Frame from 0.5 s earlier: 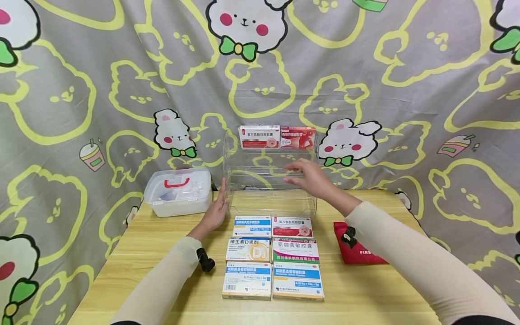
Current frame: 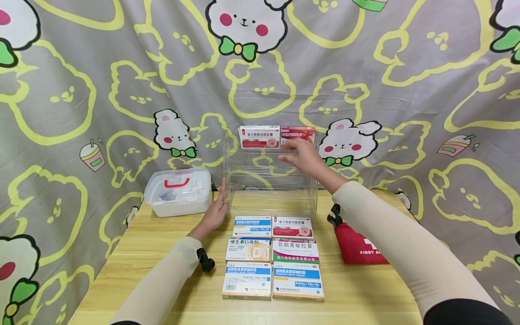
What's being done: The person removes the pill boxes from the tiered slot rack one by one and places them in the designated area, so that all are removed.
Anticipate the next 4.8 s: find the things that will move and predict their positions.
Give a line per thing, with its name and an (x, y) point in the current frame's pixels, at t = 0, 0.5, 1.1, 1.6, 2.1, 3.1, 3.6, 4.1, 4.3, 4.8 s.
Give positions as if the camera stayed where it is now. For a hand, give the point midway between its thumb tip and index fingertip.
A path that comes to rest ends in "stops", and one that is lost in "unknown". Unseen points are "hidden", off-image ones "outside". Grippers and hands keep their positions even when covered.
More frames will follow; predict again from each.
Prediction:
white pill box with red stripe: (260, 137) (260, 137) (259, 137) (259, 137) (260, 138) (260, 132) (261, 128) (259, 125) (259, 126) (260, 132)
right hand: (280, 152) (278, 128) (276, 127) (275, 128) (275, 131) (278, 126) (280, 122) (277, 119) (277, 120) (279, 126)

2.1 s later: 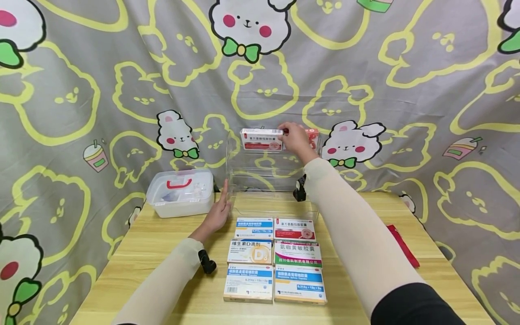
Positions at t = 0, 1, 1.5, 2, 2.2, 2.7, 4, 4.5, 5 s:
white pill box with red stripe: (262, 139) (263, 133) (264, 130) (261, 127) (261, 128) (263, 133) (262, 192) (260, 221) (255, 254)
right hand: (278, 132) (281, 128) (282, 124) (280, 120) (280, 121) (282, 127) (283, 185) (281, 212) (275, 244)

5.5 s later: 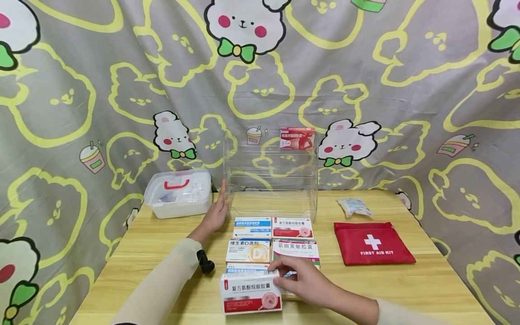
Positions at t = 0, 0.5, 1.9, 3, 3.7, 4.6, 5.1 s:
white pill box with red stripe: (251, 293) (248, 309) (245, 314) stops
right hand: (269, 280) (266, 297) (261, 307) (259, 308) (264, 292) (283, 224) (294, 179)

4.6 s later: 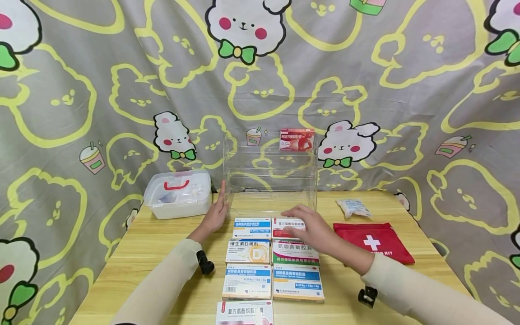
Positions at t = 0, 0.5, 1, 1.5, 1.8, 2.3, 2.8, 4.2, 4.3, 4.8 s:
red pill box: (297, 140) (297, 140) (297, 140) (297, 140) (297, 140) (297, 140) (297, 141) (302, 126) (302, 127) (299, 149)
right hand: (283, 224) (294, 179) (301, 146) (310, 130) (310, 128) (310, 130) (309, 132) (316, 117) (316, 117) (313, 140)

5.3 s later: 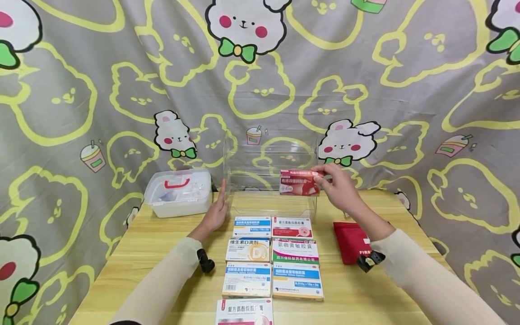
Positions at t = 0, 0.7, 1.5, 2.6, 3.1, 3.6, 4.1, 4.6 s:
red pill box: (301, 182) (305, 230) (300, 287) (300, 308) (300, 311) stops
right hand: (314, 174) (318, 221) (311, 271) (310, 306) (310, 310) (307, 317) (308, 309) (308, 307)

